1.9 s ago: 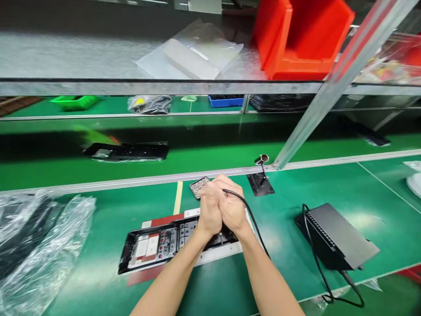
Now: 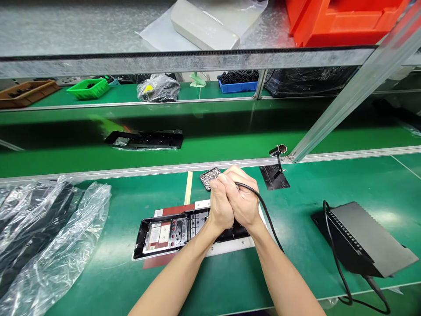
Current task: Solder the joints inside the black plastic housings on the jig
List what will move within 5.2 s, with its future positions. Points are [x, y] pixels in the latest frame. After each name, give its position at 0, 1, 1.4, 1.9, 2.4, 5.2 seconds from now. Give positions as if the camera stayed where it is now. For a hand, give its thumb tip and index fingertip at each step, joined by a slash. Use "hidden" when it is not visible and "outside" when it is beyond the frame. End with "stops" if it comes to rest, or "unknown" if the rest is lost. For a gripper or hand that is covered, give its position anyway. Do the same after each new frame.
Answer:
left hand: [215, 181]/[234, 193] [216, 180]/[234, 193] [215, 182]/[234, 192] [216, 181]/[234, 193] [216, 181]/[233, 195] [248, 193]/[255, 190]
right hand: [222, 175]/[221, 196] [220, 177]/[222, 196] [222, 177]/[220, 195] [222, 178]/[219, 195] [221, 177]/[217, 193] [222, 186]/[211, 186]

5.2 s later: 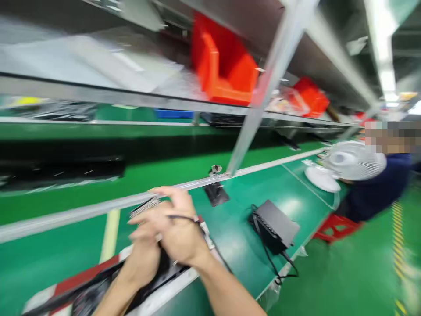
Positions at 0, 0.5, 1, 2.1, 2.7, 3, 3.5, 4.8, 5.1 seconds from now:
yellow-handled soldering iron: [168, 225] [155, 233] [146, 236] [158, 235] stops
left hand: [178, 214]/[192, 210] [82, 246]/[98, 251] [112, 267]/[103, 283] [124, 271]/[112, 287] stops
right hand: [149, 215]/[137, 219] [157, 208]/[152, 230] [160, 203]/[156, 228] [177, 202]/[166, 225] [179, 202]/[166, 225] [179, 202]/[164, 227] stops

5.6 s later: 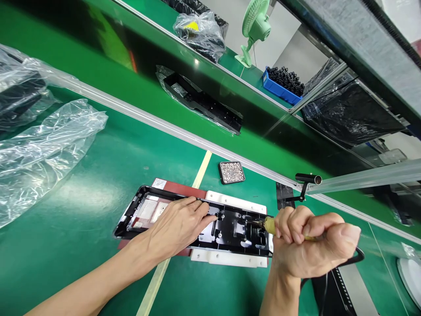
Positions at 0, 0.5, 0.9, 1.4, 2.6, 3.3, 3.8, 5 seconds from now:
right hand: [340, 223]/[312, 237] [332, 221]/[311, 237] [335, 222]/[311, 237] [338, 223]/[311, 238] [338, 222]/[309, 238] [340, 223]/[309, 237] [338, 220]/[309, 235] [334, 208]/[306, 228]

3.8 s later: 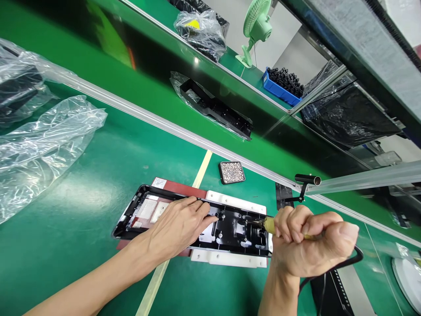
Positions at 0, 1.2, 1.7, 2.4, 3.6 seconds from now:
yellow-handled soldering iron: [283, 228] [282, 227] [285, 228] [289, 250] [256, 255]
right hand: [341, 221]/[311, 236] [337, 210]/[309, 229] [344, 218]/[319, 240] [375, 257]/[342, 283] [300, 242]/[275, 272]

